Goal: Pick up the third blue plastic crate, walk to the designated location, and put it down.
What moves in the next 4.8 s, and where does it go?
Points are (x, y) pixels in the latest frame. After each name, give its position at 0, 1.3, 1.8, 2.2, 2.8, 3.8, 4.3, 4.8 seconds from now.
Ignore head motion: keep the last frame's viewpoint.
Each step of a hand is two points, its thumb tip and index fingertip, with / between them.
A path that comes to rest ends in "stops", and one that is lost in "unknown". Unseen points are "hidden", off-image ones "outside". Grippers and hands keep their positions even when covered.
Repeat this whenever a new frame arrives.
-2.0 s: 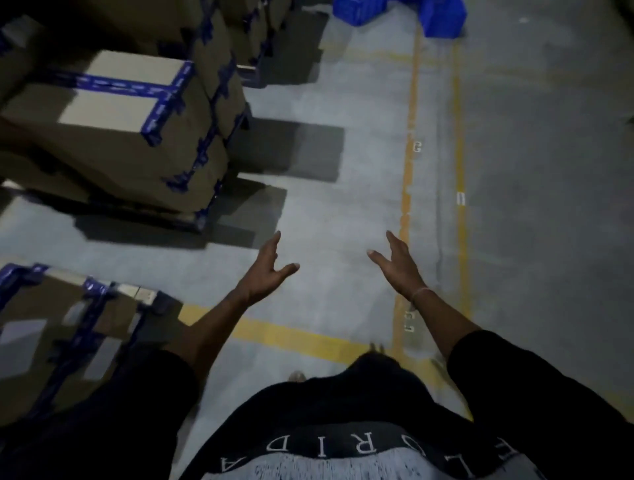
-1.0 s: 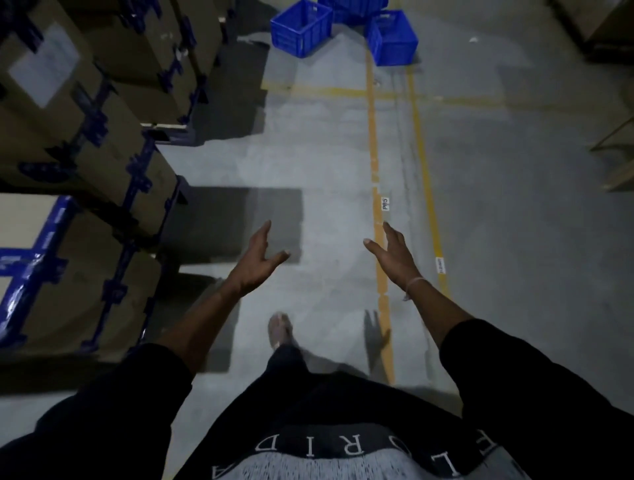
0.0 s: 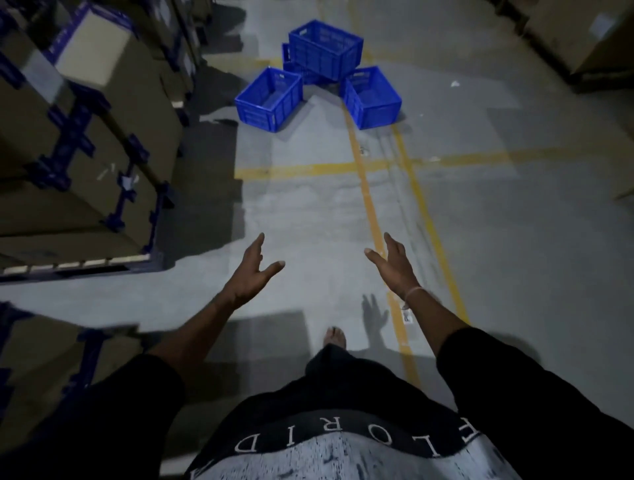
blue perforated plastic crate: (325, 48) (325, 48) (325, 48) (325, 48) (325, 48) (330, 54) (330, 57) (333, 35)
left hand: (283, 262)/(263, 234) (278, 38)/(267, 32) outside outside outside (310, 32)/(311, 23) (303, 34)/(309, 26) (306, 9)/outside
right hand: (367, 248)/(385, 233) (324, 41)/(338, 43) outside outside outside (345, 46)/(354, 42) (348, 52)/(356, 43) (357, 28)/(364, 18)

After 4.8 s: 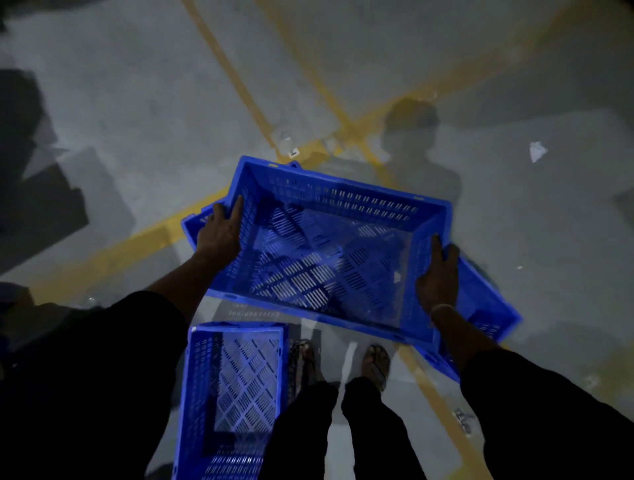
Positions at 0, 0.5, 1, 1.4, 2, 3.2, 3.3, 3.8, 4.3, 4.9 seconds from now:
blue perforated plastic crate: (329, 250) (428, 286) outside outside outside outside hidden hidden hidden hidden
left hand: (234, 240)/(237, 199) (280, 231)/(296, 173) (552, 303)/(616, 250) outside outside unknown
right hand: (425, 277)/(435, 239) outside outside outside unknown

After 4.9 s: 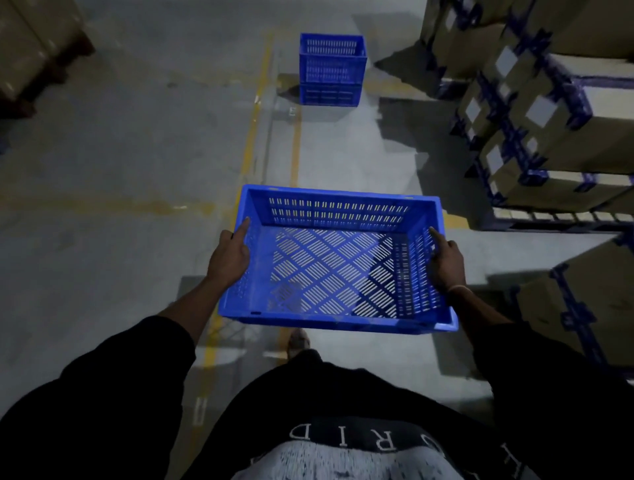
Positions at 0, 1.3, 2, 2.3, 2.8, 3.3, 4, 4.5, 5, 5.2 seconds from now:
blue perforated plastic crate: (339, 260) (351, 46) outside outside outside outside (336, 3) stops
left hand: (242, 246)/(243, 218) (290, 56)/(290, 41) (290, 9)/outside outside outside (305, 6)/outside (304, 16)/(301, 2) (307, 20)/(304, 5) stops
right hand: (432, 255)/(433, 231) (406, 61)/(404, 47) (385, 14)/(383, 2) outside outside (366, 12)/outside (365, 22)/(368, 4) (359, 18)/(366, 5) (359, 18)/(367, 8) (358, 12)/(366, 9)

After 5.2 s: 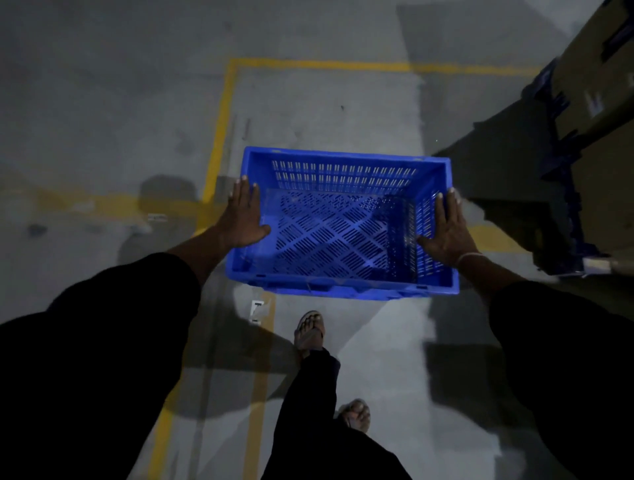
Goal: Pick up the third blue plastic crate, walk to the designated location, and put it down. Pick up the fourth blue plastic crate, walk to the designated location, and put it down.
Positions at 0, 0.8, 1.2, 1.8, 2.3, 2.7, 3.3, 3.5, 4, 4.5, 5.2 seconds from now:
left hand: (270, 229)/(251, 187) (430, 370)/(424, 272) (545, 433)/(565, 326) outside unknown
right hand: (414, 236)/(439, 199) (568, 414)/outside outside outside unknown

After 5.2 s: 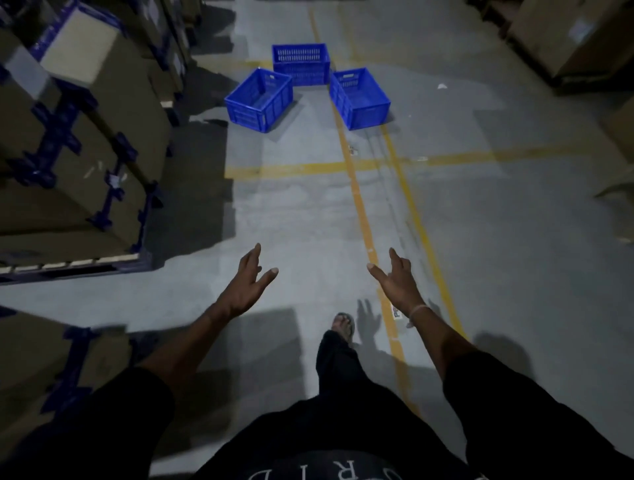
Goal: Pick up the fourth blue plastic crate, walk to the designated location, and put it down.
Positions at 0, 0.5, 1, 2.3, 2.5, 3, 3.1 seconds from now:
left hand: (276, 267)/(258, 243) (295, 139)/(278, 128) (280, 74)/(267, 71) outside unknown
right hand: (370, 263)/(391, 247) (366, 134)/(383, 129) (335, 69)/(351, 68) outside outside outside outside

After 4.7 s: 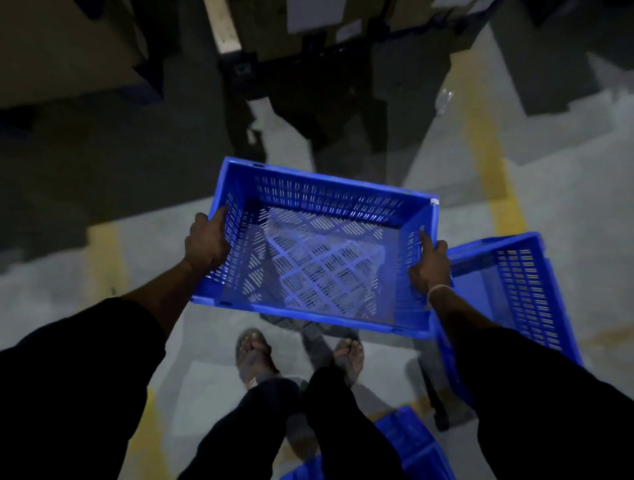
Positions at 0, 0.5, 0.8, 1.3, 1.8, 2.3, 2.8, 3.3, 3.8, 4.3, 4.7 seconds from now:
blue perforated plastic crate: (319, 247) (253, 284) (89, 439) hidden hidden hidden hidden hidden hidden hidden hidden
left hand: (227, 242)/(225, 208) outside unknown
right hand: (415, 270)/(421, 235) (600, 268)/(581, 167) outside unknown

